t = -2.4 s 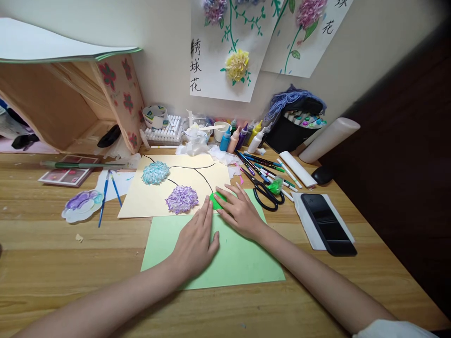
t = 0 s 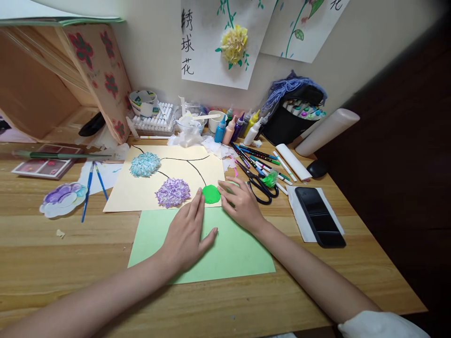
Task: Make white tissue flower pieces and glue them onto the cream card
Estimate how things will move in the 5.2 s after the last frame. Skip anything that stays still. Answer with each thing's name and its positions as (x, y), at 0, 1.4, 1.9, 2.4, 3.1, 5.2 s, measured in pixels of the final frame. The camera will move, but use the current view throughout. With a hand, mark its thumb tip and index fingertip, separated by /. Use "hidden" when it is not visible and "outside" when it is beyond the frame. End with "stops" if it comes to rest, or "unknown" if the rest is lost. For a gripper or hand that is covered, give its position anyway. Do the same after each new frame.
green clay in clear wrapper: (270, 178) hidden (274, 178) (282, 175) (279, 169) (274, 164)
left hand: (215, 228)/(207, 196) (239, 240)/(232, 200) (277, 187)/(275, 172) (282, 180)/(283, 174) (283, 174)/(279, 164) outside/(24, 178)
right hand: (223, 196)/(214, 189) (260, 176)/(258, 158) (278, 174)/(277, 172) (301, 170)/(297, 174) (302, 167)/(302, 166) (223, 178)/(224, 175)

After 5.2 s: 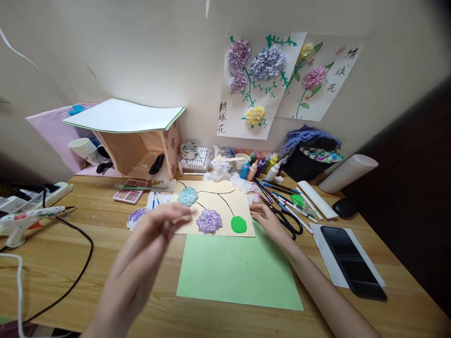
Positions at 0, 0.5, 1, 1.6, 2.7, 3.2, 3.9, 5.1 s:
cream card with flower artwork: (213, 207) (208, 211) (209, 213) (190, 224) (200, 209) (198, 209) (196, 217) (204, 218)
left hand: (162, 230)/(169, 214) (171, 216)/(168, 213) (141, 243)/(147, 240) (140, 242)/(144, 232) (163, 218)/(164, 215) (165, 223)/(162, 220) (162, 233)/(160, 226) (163, 244)/(159, 239)
right hand: (252, 211)/(252, 208) (242, 216)/(243, 217) (249, 228)/(243, 226) (235, 224)/(233, 223) (236, 212)/(232, 208) (246, 201)/(244, 200) (285, 203)/(282, 203) (243, 179)/(239, 182)

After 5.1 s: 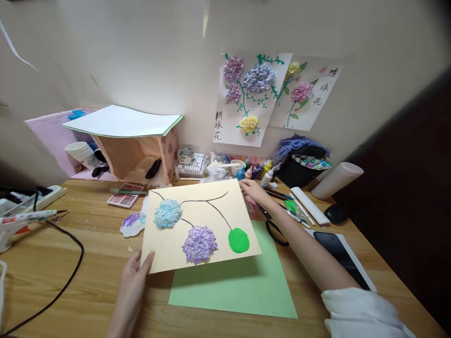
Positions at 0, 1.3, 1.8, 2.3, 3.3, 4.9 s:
cream card with flower artwork: (199, 223) (156, 223) (155, 218) (170, 221) (200, 221) (199, 223)
left hand: (156, 249)/(152, 244) (98, 268)/(99, 254) (101, 263)/(99, 248) (124, 260)/(120, 248) (167, 237)/(163, 233) (234, 230)/(236, 232)

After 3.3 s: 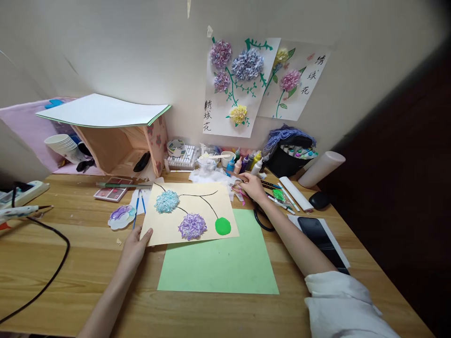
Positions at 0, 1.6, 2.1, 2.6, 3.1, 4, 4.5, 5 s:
flat wooden stick: (237, 177) hidden (250, 228) (235, 222) stops
left hand: (155, 228)/(152, 225) (222, 218)/(224, 220) (221, 214)/(221, 216) stops

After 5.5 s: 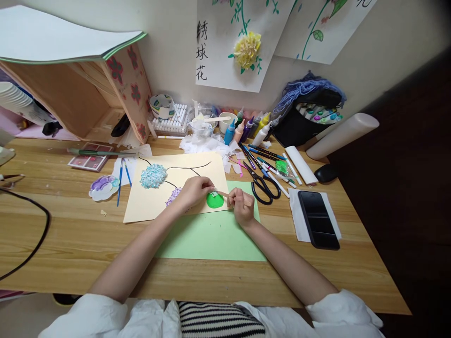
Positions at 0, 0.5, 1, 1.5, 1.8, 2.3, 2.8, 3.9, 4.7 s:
flat wooden stick: (227, 195) (228, 196) (227, 196) (226, 197) (227, 197) (228, 196) (227, 195) (227, 195) (247, 180)
left hand: (214, 188)/(215, 190) (212, 187)/(214, 189) (211, 188)/(214, 188) (212, 188)/(215, 188) (211, 188)/(215, 188) (212, 187)/(215, 187) (211, 187)/(215, 187) (214, 186)/(216, 186) (227, 165)/(230, 161)
right hand: (238, 190)/(231, 205) (241, 191)/(232, 207) (236, 191)/(229, 206) (236, 193)/(228, 208) (237, 190)/(229, 206) (240, 191)/(231, 206) (238, 189)/(230, 204) (238, 189)/(232, 206) (268, 176)/(256, 184)

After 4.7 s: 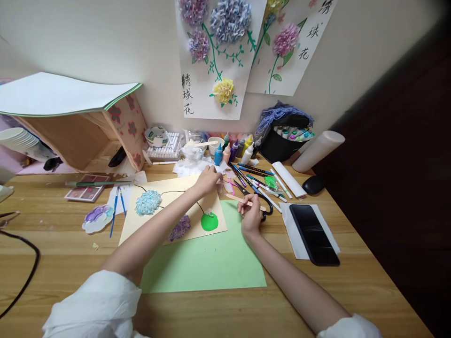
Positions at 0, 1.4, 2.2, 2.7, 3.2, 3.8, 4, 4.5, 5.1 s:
flat wooden stick: (237, 199) (221, 215) (219, 216) (220, 216) (219, 216) (222, 216) (220, 216) (221, 215) (212, 209)
small white tissue piece: (219, 176) (207, 218) (207, 214) stops
left hand: (219, 185)/(222, 182) (204, 213)/(206, 216) (202, 212)/(204, 210) (203, 219)/(202, 211) (200, 217)/(200, 210) (196, 219)/(202, 212) stops
right hand: (256, 194)/(246, 203) (232, 206)/(226, 220) (228, 210)/(224, 223) (231, 208)/(225, 221) (228, 210)/(223, 223) (234, 209)/(226, 224) (229, 209)/(224, 223) (232, 208)/(225, 222) (215, 194)/(216, 211)

